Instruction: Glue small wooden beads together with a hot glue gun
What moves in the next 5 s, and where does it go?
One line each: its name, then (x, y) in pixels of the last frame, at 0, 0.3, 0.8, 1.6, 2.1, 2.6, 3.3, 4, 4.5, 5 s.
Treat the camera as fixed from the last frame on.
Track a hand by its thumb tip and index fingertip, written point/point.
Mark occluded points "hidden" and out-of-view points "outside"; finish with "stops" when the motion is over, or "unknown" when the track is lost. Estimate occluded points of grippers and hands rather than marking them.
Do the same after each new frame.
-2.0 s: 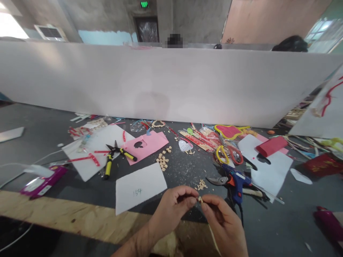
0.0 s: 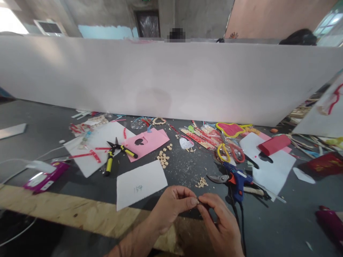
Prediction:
black smartphone: hidden hidden hidden hidden hidden hidden (55, 193) (55, 193) (76, 177) hidden
glued wooden bead cluster: (198, 202) (196, 200) (197, 202) (187, 169) (193, 168) stops
left hand: (199, 200)/(197, 201) (199, 200)/(196, 199) (196, 198)/(195, 193) (167, 184)/(166, 191) (165, 183)/(165, 192) (173, 190)/(176, 191) (187, 196)/(191, 197) (160, 190)/(164, 180) (84, 184)/(69, 169) unknown
right hand: (202, 205)/(198, 201) (202, 205)/(198, 202) (203, 207)/(199, 205) (191, 168)/(188, 169) (196, 167)/(194, 169) (202, 170)/(197, 168) (225, 204)/(221, 198) (216, 209)/(213, 200) (209, 209)/(205, 202) (209, 213)/(205, 206)

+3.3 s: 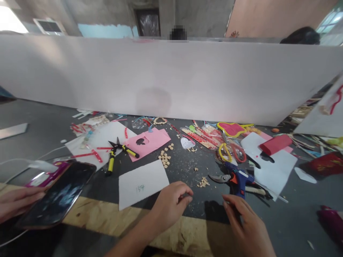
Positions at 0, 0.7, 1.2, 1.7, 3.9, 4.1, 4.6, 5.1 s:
black smartphone: (58, 195) (58, 195) (78, 177) hidden (182, 111) stops
left hand: (189, 197)/(193, 197) (162, 190)/(166, 180) (86, 185)/(70, 169) unknown
right hand: (227, 204)/(223, 199) (218, 209)/(215, 201) (211, 210)/(208, 203) (211, 213)/(207, 206) (242, 223)/(237, 217) (242, 225)/(237, 217) (246, 221)/(241, 214) (247, 217)/(242, 209)

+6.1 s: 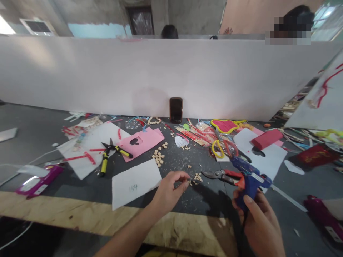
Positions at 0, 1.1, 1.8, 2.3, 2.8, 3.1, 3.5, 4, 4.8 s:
blue hot glue gun: (250, 178) (214, 197) (216, 198) (216, 198) (224, 179) (227, 172) stops
glued wooden bead cluster: (189, 166) (189, 166) (189, 166) (189, 166) (189, 166) (189, 166) (189, 166) (188, 164) (195, 193)
small wooden bead: (191, 180) (186, 181) (186, 182) (186, 180) (180, 179) (178, 179) (179, 183) (175, 182) (193, 193)
left hand: (186, 182)/(189, 180) (185, 181)/(186, 179) (186, 182)/(187, 180) (186, 181)/(186, 179) (180, 178)/(180, 177) (178, 180)/(179, 178) (177, 183)/(178, 182) (173, 182)/(175, 181) (191, 191)/(196, 193)
right hand: (244, 190)/(245, 185) (221, 212)/(213, 203) (221, 211)/(216, 207) (220, 212)/(216, 207) unknown

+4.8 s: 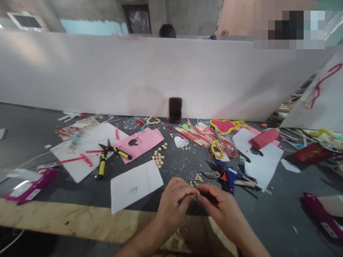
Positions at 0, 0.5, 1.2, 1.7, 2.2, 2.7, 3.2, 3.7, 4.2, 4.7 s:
glued wooden bead cluster: (197, 194) (199, 196) (200, 199) (198, 202) (199, 202) (197, 204) (196, 204) stops
small wooden bead: (196, 194) (197, 196) (198, 198) (197, 202) (198, 202) hidden hidden hidden hidden hidden
left hand: (194, 192)/(199, 195) (195, 195)/(197, 196) (197, 197)/(199, 203) (198, 199)/(200, 205) (199, 201)/(200, 205) (198, 205)/(198, 206) stops
right hand: (198, 196)/(193, 190) (199, 198)/(195, 194) (201, 202)/(196, 196) (201, 204)/(195, 199) (201, 206)/(197, 200) (200, 205)/(194, 201) (201, 207)/(195, 198) (201, 207)/(196, 204) (201, 207)/(197, 200) (202, 209)/(196, 207)

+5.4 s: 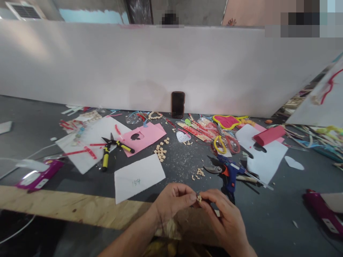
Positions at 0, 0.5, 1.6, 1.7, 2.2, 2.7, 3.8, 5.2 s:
glued wooden bead cluster: (199, 198) (198, 200) (197, 198) (197, 201) (193, 193) (188, 189) (191, 198) (189, 196)
left hand: (199, 195)/(198, 202) (199, 199)/(197, 202) (199, 198)/(196, 202) (199, 198)/(196, 202) (180, 182)/(183, 180) (171, 181)/(174, 180) (189, 197)/(194, 196) (189, 196)/(186, 191)
right hand: (204, 201)/(199, 200) (202, 202)/(198, 200) (202, 203)/(198, 193) (202, 203)/(197, 196) (197, 196)/(193, 194) (192, 191)/(188, 190) (191, 198)/(186, 200) (193, 200)/(188, 194)

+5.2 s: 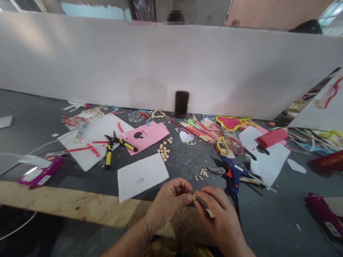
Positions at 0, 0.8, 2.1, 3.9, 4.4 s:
glued wooden bead cluster: (195, 196) (191, 189) stops
left hand: (196, 197)/(191, 192) (184, 185)/(185, 183) (198, 177)/(199, 181) (189, 182)/(188, 180) (190, 183)/(188, 181)
right hand: (199, 201)/(194, 195) (196, 192)/(192, 189) (232, 184)/(238, 180) unknown

